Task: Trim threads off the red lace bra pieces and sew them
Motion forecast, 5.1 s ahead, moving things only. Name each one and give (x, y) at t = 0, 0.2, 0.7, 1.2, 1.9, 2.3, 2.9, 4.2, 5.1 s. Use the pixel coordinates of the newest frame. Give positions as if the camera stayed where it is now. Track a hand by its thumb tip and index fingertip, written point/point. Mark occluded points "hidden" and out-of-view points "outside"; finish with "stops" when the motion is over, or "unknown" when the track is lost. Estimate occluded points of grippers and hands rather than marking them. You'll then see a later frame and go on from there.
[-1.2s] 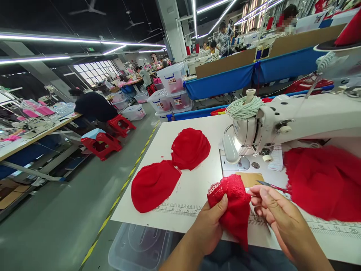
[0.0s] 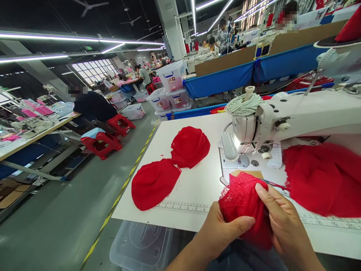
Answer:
red lace bra cup: (246, 206) (246, 208) (252, 211) (223, 213) (233, 221) (226, 208) (232, 203) (232, 202) (228, 200)
left hand: (257, 219)/(257, 212) (260, 228)/(257, 234) outside/(263, 268) (232, 219)/(236, 198) (222, 198)/(234, 201) (215, 178)/(218, 179) (224, 178)/(226, 175) (223, 176)/(224, 176) (228, 187)/(222, 182)

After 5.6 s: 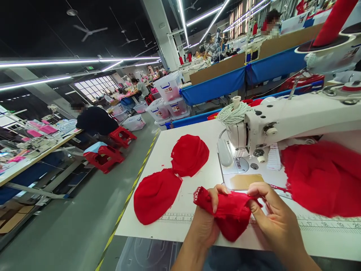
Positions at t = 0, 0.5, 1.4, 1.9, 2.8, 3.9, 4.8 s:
red lace bra cup: (230, 212) (230, 212) (239, 213) (243, 207) (244, 208) (255, 217) (243, 206)
left hand: (223, 196)/(215, 214) (222, 191)/(218, 189) (234, 196)/(231, 184) (236, 198)/(232, 185) (232, 203)/(233, 199) (247, 225)/(249, 236) (245, 202)/(245, 195)
right hand: (249, 197)/(248, 196) (244, 193)/(242, 197) (244, 191)/(239, 189) (258, 179)/(257, 181) (259, 175)/(259, 177) (271, 183)/(270, 185) (254, 199)/(249, 196)

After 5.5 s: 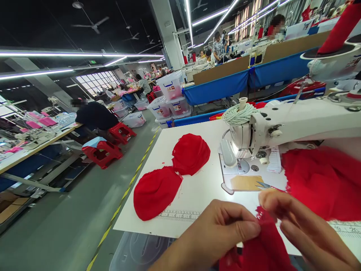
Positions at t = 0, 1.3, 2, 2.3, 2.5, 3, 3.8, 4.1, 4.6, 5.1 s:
red lace bra cup: (264, 247) (252, 221) (251, 226) (250, 223) (251, 222) (251, 222) (252, 225) (247, 226) (249, 220) (248, 218)
thread snips: (268, 187) (273, 188) (252, 191) (260, 189) (270, 189) (253, 185) (267, 187) (270, 193) (277, 189) (279, 189)
left hand: (265, 221)/(258, 235) (241, 180)/(238, 180) (244, 185)/(242, 186) (243, 183)/(242, 187) (242, 183)/(241, 187) (243, 184)/(243, 189) (249, 193)/(247, 197) (246, 193)/(244, 196) (235, 193)/(237, 192) (247, 186)/(236, 188)
right hand: (275, 215)/(265, 211) (277, 187)/(272, 186) (250, 190)/(240, 184) (248, 182)/(245, 188) (254, 181)/(256, 190) (256, 189)/(247, 182) (252, 187)/(241, 179) (253, 196)/(258, 205) (259, 184)/(260, 191) (261, 184)/(259, 192)

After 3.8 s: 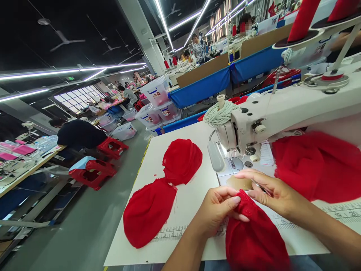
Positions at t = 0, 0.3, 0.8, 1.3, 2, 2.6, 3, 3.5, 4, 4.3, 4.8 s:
red lace bra cup: (254, 235) (249, 238) (250, 229) (248, 227) (249, 223) (245, 224) (249, 224) (246, 222) (242, 227) (247, 226) (244, 224)
thread snips: (262, 189) (265, 195) (271, 188) (272, 187) (279, 191) (283, 196) (273, 193) (269, 190) (255, 202) (265, 193) (259, 194)
left hand: (245, 198)/(244, 201) (242, 199)/(241, 201) (231, 199)/(234, 197) (243, 190)/(232, 193) (241, 194)/(232, 194) (238, 189)/(232, 192) (242, 194)/(235, 194) (240, 190)/(237, 192) (241, 194)/(240, 192) (243, 197)/(238, 195) (239, 190)/(234, 193)
right hand: (248, 190)/(236, 181) (250, 201)/(257, 209) (254, 186)/(256, 193) (256, 184)/(256, 192) (265, 186)/(263, 186) (265, 193)/(264, 193) (260, 191)/(261, 188) (265, 199)/(260, 177) (247, 203)/(243, 184) (251, 189)/(255, 194) (252, 194)/(252, 179)

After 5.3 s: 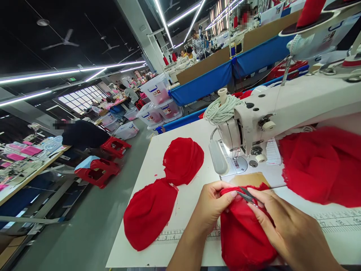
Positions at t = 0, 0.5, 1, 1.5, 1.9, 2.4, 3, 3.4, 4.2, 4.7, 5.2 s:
thread snips: (250, 198) (250, 197) (250, 199) (255, 201) (255, 200) (253, 199) (246, 197) (260, 196) (256, 200) (249, 197) (257, 200)
left hand: (244, 193)/(239, 195) (244, 193)/(240, 196) (242, 195)/(235, 199) (242, 194)/(236, 198) (242, 194)/(237, 198) (242, 195)/(237, 199) (243, 196)/(238, 203) (245, 196)/(241, 196) (243, 193)/(241, 195) (244, 193)/(238, 198) (242, 193)/(241, 194)
right hand: (259, 206)/(250, 191) (257, 203)/(251, 190) (251, 201)/(240, 197) (255, 205)/(247, 191) (253, 204)/(246, 193) (252, 204)/(245, 192) (253, 204)/(245, 191) (258, 200)/(253, 187) (259, 206)/(252, 193) (253, 198)/(243, 198) (256, 209)/(251, 193)

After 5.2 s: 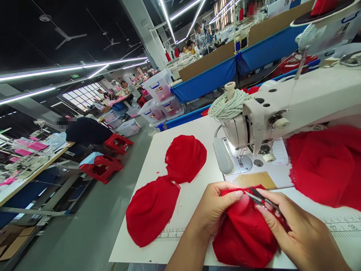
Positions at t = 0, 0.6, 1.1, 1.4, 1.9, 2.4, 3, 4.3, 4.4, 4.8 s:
red lace bra cup: (245, 228) (244, 228) (244, 229) (245, 230) (246, 233) (243, 238) (247, 232) (246, 231) (246, 231) (245, 228)
thread snips: (263, 201) (261, 202) (255, 195) (271, 181) (268, 199) (263, 214) (289, 214) (274, 196) (279, 196) (269, 199)
left hand: (248, 193)/(246, 195) (250, 194)/(246, 199) (249, 196)/(243, 201) (252, 198)/(244, 203) (250, 198)/(249, 197) (250, 204)/(250, 207) (249, 195)/(246, 199) (252, 195)/(248, 198) (253, 195)/(246, 198) (239, 186)/(240, 189)
right hand: (262, 210)/(256, 194) (258, 208)/(253, 193) (257, 198)/(249, 192) (273, 186)/(265, 188) (254, 196)/(252, 196) (255, 207)/(248, 212) (270, 203)/(265, 195) (264, 193)/(262, 189) (266, 192)/(262, 186) (250, 195)/(251, 203)

